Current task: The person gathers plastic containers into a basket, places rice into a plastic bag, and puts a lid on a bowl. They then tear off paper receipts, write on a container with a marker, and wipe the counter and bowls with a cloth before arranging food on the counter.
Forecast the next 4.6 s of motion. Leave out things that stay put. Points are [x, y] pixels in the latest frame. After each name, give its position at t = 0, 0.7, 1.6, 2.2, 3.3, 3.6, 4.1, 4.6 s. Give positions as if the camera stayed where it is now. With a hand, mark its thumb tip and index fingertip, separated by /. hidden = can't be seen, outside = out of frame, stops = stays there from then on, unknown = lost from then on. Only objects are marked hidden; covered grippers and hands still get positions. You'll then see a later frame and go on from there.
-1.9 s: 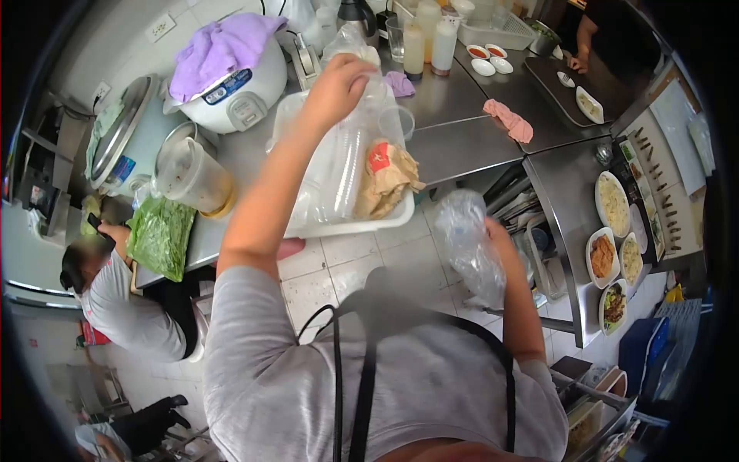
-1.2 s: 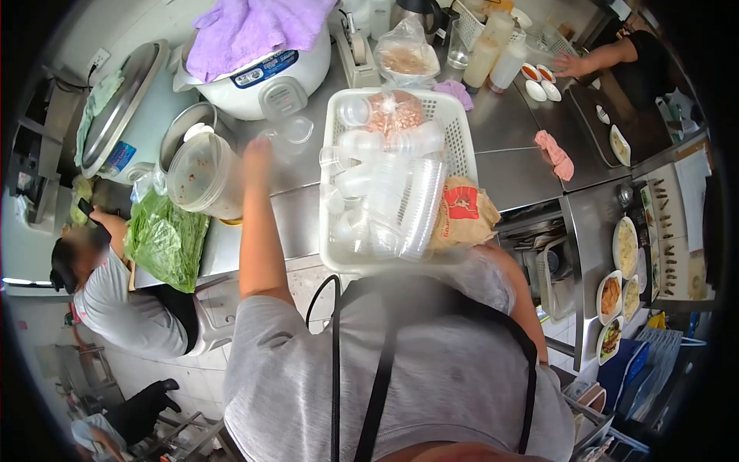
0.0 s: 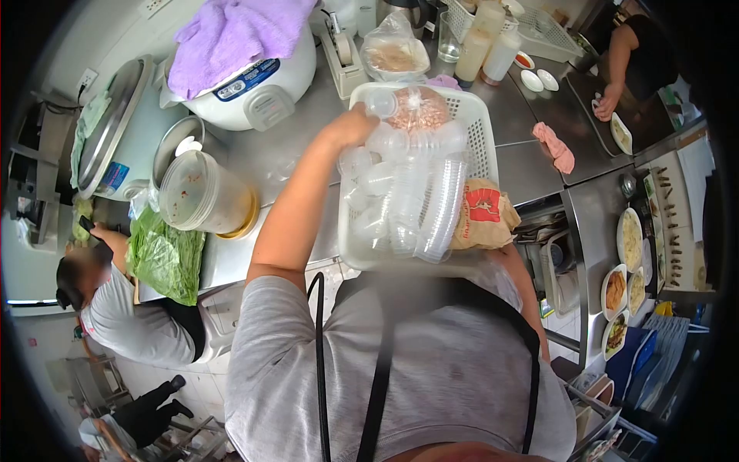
white plastic basket of supplies: hidden [416, 175] [416, 179] [415, 180] [423, 180] [460, 211] [533, 317] [487, 257]
clear crumpled plastic bag: hidden [497, 283] [494, 281] [495, 281] [488, 296] [497, 332] [509, 403] [494, 328]
bunch of small clear sauce cups: [379, 105] [315, 110] [304, 132] stops
short stack of clear sauce cups: [379, 179] [379, 179] [379, 179] [387, 169] [311, 155] [315, 166] stops
left hand: [383, 122]/[363, 108] [310, 122]/[302, 112] [293, 149]/[271, 131] [390, 186]/[388, 149] [332, 159]/[325, 148] [392, 220]/[390, 197] [486, 332]/[496, 297] [438, 279]/[439, 258]

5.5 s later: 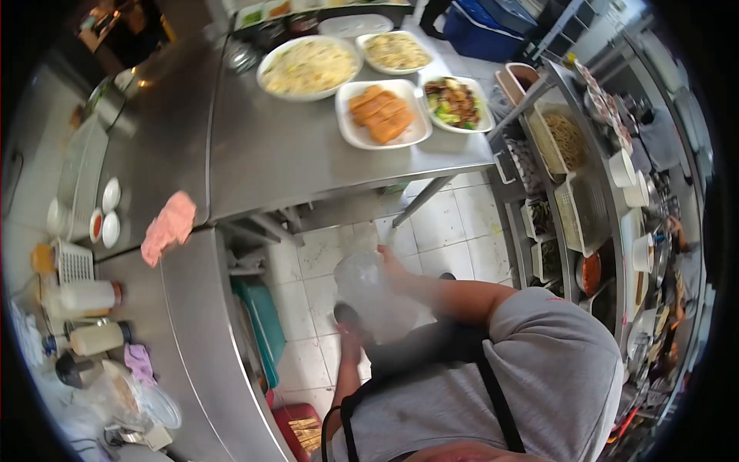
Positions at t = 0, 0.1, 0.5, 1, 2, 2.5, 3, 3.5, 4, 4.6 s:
clear crumpled plastic bag: [372, 295] [404, 280] [534, 176] [543, 56] [549, 6] [589, 139] [463, 406] [310, 416] [308, 417] [402, 288]
left hand: [344, 323]/[343, 315] [401, 296]/[402, 284] [516, 163]/[516, 164] [516, 72]/[515, 85] [558, 19]/[537, 6] [547, 318]/[525, 296] [440, 355]/[407, 327] [250, 378]/[216, 334] [245, 385]/[226, 349] [433, 172]/[423, 158]
right hand: [372, 263]/[375, 247] [405, 259]/[402, 245] [559, 198]/[565, 168] [550, 68]/[543, 53] outside [603, 45]/[585, 30] [487, 292]/[466, 306] [503, 297]/[472, 296] [346, 357]/[302, 338] [601, 157]/[568, 130]

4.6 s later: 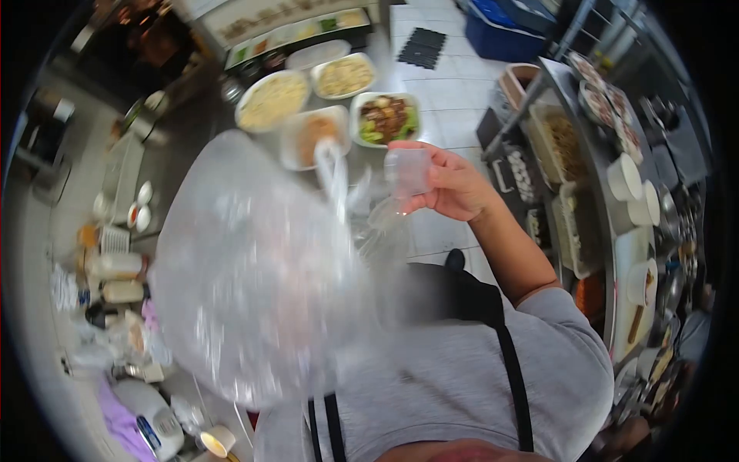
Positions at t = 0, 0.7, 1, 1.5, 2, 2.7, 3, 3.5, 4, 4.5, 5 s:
clear crumpled plastic bag: [266, 271] [462, 160] [440, 134] [421, 134] [498, 44] outside [470, 1] [603, 37] hidden hidden hidden
small clear sauce cup: [408, 172] [531, 55] [536, 18] [581, 16] hidden hidden hidden hidden hidden hidden hidden
small clear sauce cup with lid: hidden hidden hidden hidden hidden [433, 9] [447, 5] [425, 37] [447, 27] [439, 118] [320, 219]
left hand: [297, 193]/[300, 182] [443, 167]/[441, 168] [442, 132]/[440, 135] [434, 123]/[432, 126] [475, 34]/[470, 31] outside outside [441, 12]/[445, 20] outside/[455, 3] [476, 69]/[444, 73] [508, 326]/[474, 311]
right hand: [431, 168]/[397, 144] [536, 60]/[532, 50] [537, 23]/[538, 11] [582, 18]/[583, 10] [518, 13]/[506, 4] outside outside [588, 44]/[591, 39] [558, 28]/[561, 28] outside [507, 275]/[507, 316]

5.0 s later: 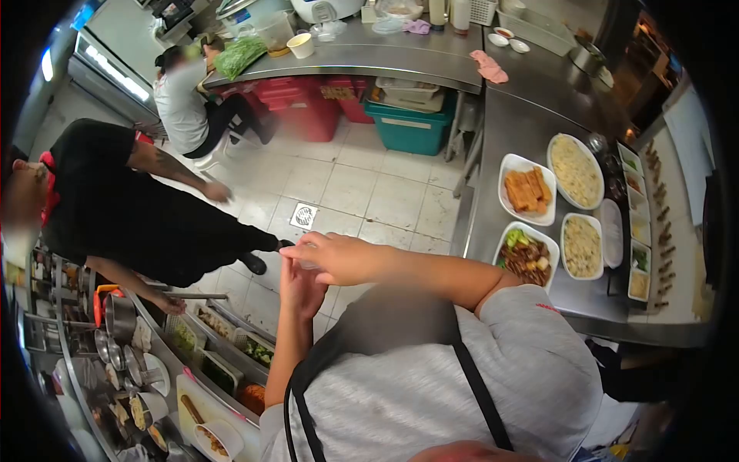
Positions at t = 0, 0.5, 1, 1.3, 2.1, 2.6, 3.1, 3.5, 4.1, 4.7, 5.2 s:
white paper bowl of yellow food: [301, 45] [301, 45] [301, 45] [301, 45] [318, 37] [373, 15] [431, 19] [442, 22] [440, 40] [419, 19] [378, 36]
pink cloth: [490, 67] [490, 67] [490, 67] [490, 67] [490, 67] [495, 72] [440, 39] [462, 26] [444, 36] [429, 40] [494, 71]
small clear sauce cup with lid: [454, 168] [419, 104] [373, 45] [327, 25] [338, 28] stops
left hand: [284, 247]/[314, 233] [331, 115]/[344, 123] [253, 105]/[264, 106] [263, 67]/[270, 70] [307, 30]/[314, 37] [361, 11]/[374, 21] [423, 13]/[433, 27] [434, 14]/[439, 20] [436, 24]/[442, 39] [412, 12]/[429, 21] [369, 26]/[374, 38]
right hand: [325, 276]/[292, 251] [412, 85]/[416, 85] [353, 25]/[361, 22] [313, 18]/[318, 9] [326, 32]/[333, 33] [482, 65]/[487, 63] [445, 38]/[444, 33] [462, 22]/[462, 21] [441, 21]/[438, 22] [414, 29]/[413, 24] [422, 45]/[425, 38]

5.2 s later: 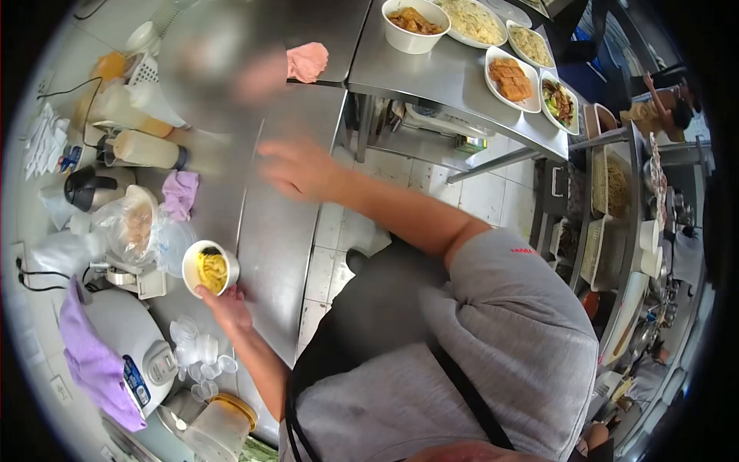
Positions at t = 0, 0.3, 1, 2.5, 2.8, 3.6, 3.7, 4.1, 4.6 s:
white paper bowl of yellow food: [210, 268] [216, 273] [220, 284] [217, 259] [217, 259] [217, 259] [217, 259] [217, 259] [213, 254]
clear round bowl lid: hidden hidden hidden [406, 204] [425, 200] [348, 199] [336, 199] [284, 199] [211, 254]
left hand: [196, 286]/[211, 274] [194, 289]/[206, 274] [207, 307]/[208, 295] [389, 172]/[397, 176] [406, 179]/[416, 174] [386, 174]/[370, 169] [376, 173]/[360, 165] [206, 310]/[198, 300] [208, 271]/[195, 269]
right hand: [281, 176]/[271, 165] [439, 130]/[438, 129] [434, 103]/[438, 97] [414, 184]/[406, 180] [418, 174]/[415, 172] [449, 112]/[450, 111] [442, 116]/[443, 116] [274, 171]/[274, 178] [195, 234]/[197, 228]

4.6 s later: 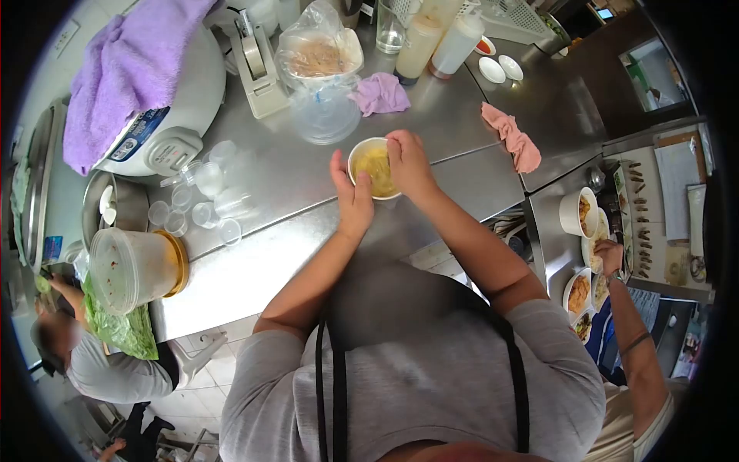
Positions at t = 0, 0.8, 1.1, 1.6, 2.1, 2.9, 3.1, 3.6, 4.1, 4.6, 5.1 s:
left hand: [362, 173]/[343, 153] [324, 136]/[329, 132] [263, 98]/[271, 99] [253, 93]/[267, 100] [267, 91]/[262, 101] [80, 254]/[71, 255] [97, 259]/[91, 260] [81, 259]/[76, 256] [218, 95]/[228, 103] [269, 90]/[259, 98] [302, 100]/[304, 106]
right hand: [390, 141]/[390, 139] [363, 107]/[365, 113] [265, 71]/[273, 82] [292, 155]/[297, 164] [314, 173]/[320, 187] [311, 178]/[313, 190] [304, 175]/[306, 187] [277, 183]/[282, 190] [286, 156]/[284, 172] [302, 177]/[301, 192] [400, 185]/[397, 200]

